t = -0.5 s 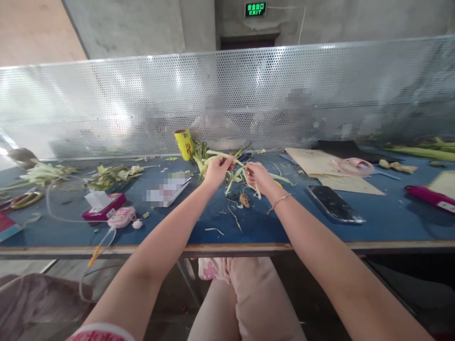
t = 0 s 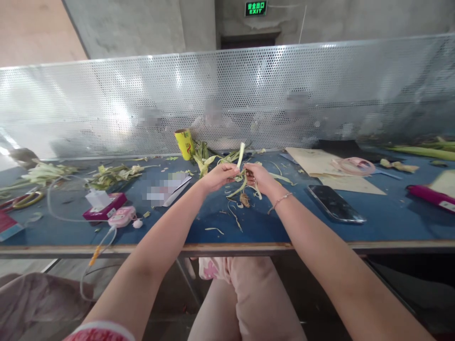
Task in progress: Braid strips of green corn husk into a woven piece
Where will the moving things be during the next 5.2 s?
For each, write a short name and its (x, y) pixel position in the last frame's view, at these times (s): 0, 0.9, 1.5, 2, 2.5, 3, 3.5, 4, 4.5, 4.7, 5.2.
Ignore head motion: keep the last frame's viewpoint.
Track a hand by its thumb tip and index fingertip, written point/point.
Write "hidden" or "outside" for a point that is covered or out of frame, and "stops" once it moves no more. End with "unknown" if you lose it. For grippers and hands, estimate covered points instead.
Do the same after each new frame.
green corn husk strip braid: (240, 174) (241, 177) (240, 177) (231, 170) (231, 170) (237, 172) (240, 176) (239, 174) (234, 174) (238, 174) (242, 176)
left hand: (243, 171)/(237, 176) (241, 179)/(235, 185) (243, 177)/(236, 181) (228, 160)/(224, 166) (230, 162)/(226, 167) (234, 175)/(225, 177) (237, 172)/(235, 180) (238, 165)/(229, 173) (233, 164)/(222, 171) (235, 167)/(227, 173) (245, 181)/(236, 185)
right hand: (241, 166)/(247, 170) (239, 166)/(241, 171) (238, 166)/(238, 171) (237, 167)/(238, 176) (232, 169)/(235, 174) (237, 165)/(237, 168) (243, 166)/(238, 163) (245, 167)/(244, 174) (237, 179)/(237, 182) (242, 169)/(241, 171) (241, 163)/(237, 163)

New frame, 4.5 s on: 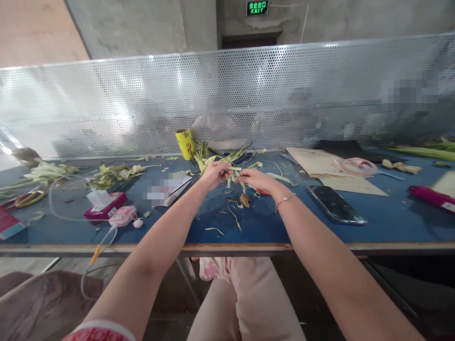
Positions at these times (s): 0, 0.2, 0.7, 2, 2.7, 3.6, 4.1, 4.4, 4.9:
left hand: (233, 164)/(222, 171) (235, 167)/(227, 173) (245, 181)/(236, 185) (233, 163)/(235, 164) (235, 160)/(232, 165) (241, 169)/(237, 173) (241, 172)/(236, 176) (239, 171)/(237, 173) (234, 174)/(235, 174)
right hand: (237, 179)/(238, 182) (243, 168)/(241, 171) (241, 162)/(237, 163) (236, 169)/(231, 164) (242, 159)/(241, 159) (241, 160)/(243, 166) (244, 156)/(244, 161) (233, 167)/(237, 169) (231, 173)/(238, 175)

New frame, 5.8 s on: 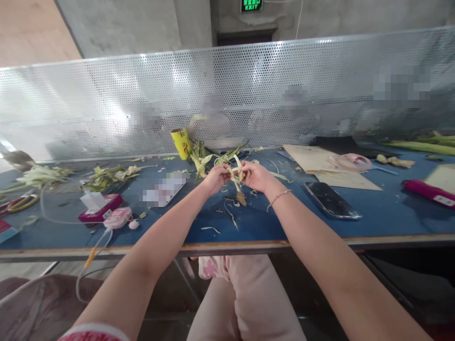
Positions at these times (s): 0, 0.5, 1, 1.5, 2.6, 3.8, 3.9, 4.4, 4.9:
left hand: (230, 173)/(230, 169) (234, 169)/(230, 168) (234, 166)/(230, 168) (228, 166)/(225, 170) (229, 163)/(228, 166) (220, 155)/(220, 158) (222, 154)/(221, 159) (231, 174)/(226, 169) (234, 189)/(236, 186)
right hand: (240, 171)/(242, 168) (238, 171)/(239, 167) (234, 170)/(238, 168) (229, 169)/(231, 169) (237, 159)/(240, 163) (258, 150)/(263, 157) (258, 151)/(262, 156) (249, 152)/(251, 159) (240, 170)/(247, 177)

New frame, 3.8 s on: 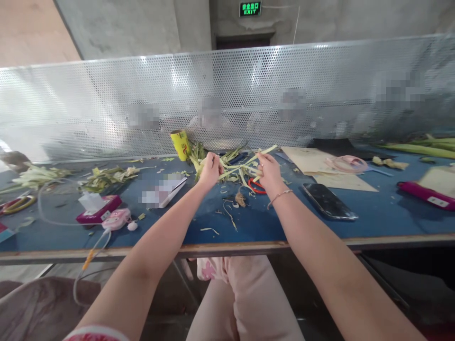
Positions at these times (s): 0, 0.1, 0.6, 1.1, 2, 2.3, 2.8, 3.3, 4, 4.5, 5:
green corn husk strip braid: (238, 169) (238, 169) (239, 171) (239, 179) (230, 175) (231, 174) (225, 169) (221, 168) (220, 166) (224, 167) (225, 169)
left hand: (219, 156)/(219, 160) (221, 156)/(220, 160) (230, 176)/(225, 170) (233, 190)/(235, 188) (233, 169)/(235, 172) (229, 170)/(231, 172) (224, 167)/(227, 169) unknown
right hand: (257, 152)/(261, 159) (257, 152)/(261, 158) (247, 154)/(250, 161) (239, 172)/(246, 179) (233, 168)/(234, 171) (233, 170)/(234, 174) (225, 173)/(230, 175) (223, 166)/(229, 170) (220, 168)/(226, 171) (229, 166)/(233, 172) (224, 173)/(226, 175)

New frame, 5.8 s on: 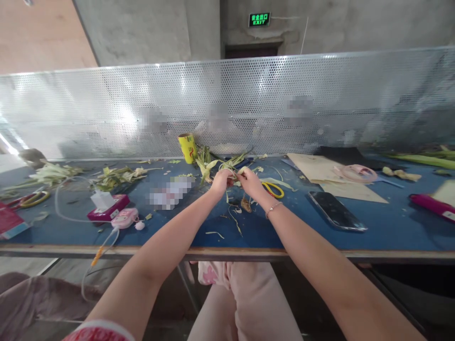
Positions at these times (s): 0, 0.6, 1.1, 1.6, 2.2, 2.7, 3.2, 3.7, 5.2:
green corn husk strip braid: (235, 175) (232, 172) (237, 171) (233, 169) (236, 169) (236, 169) (232, 170) (238, 171) (245, 177)
left hand: (233, 170)/(234, 175) (229, 168)/(227, 175) (234, 168)/(232, 173) stops
right hand: (236, 174)/(238, 177) (234, 172)/(236, 174) (238, 166)/(241, 173) (233, 166)/(237, 173) (238, 166)/(240, 172) (238, 166)/(241, 171) (236, 166)/(240, 172) (250, 161)/(254, 170) (246, 166)/(245, 164)

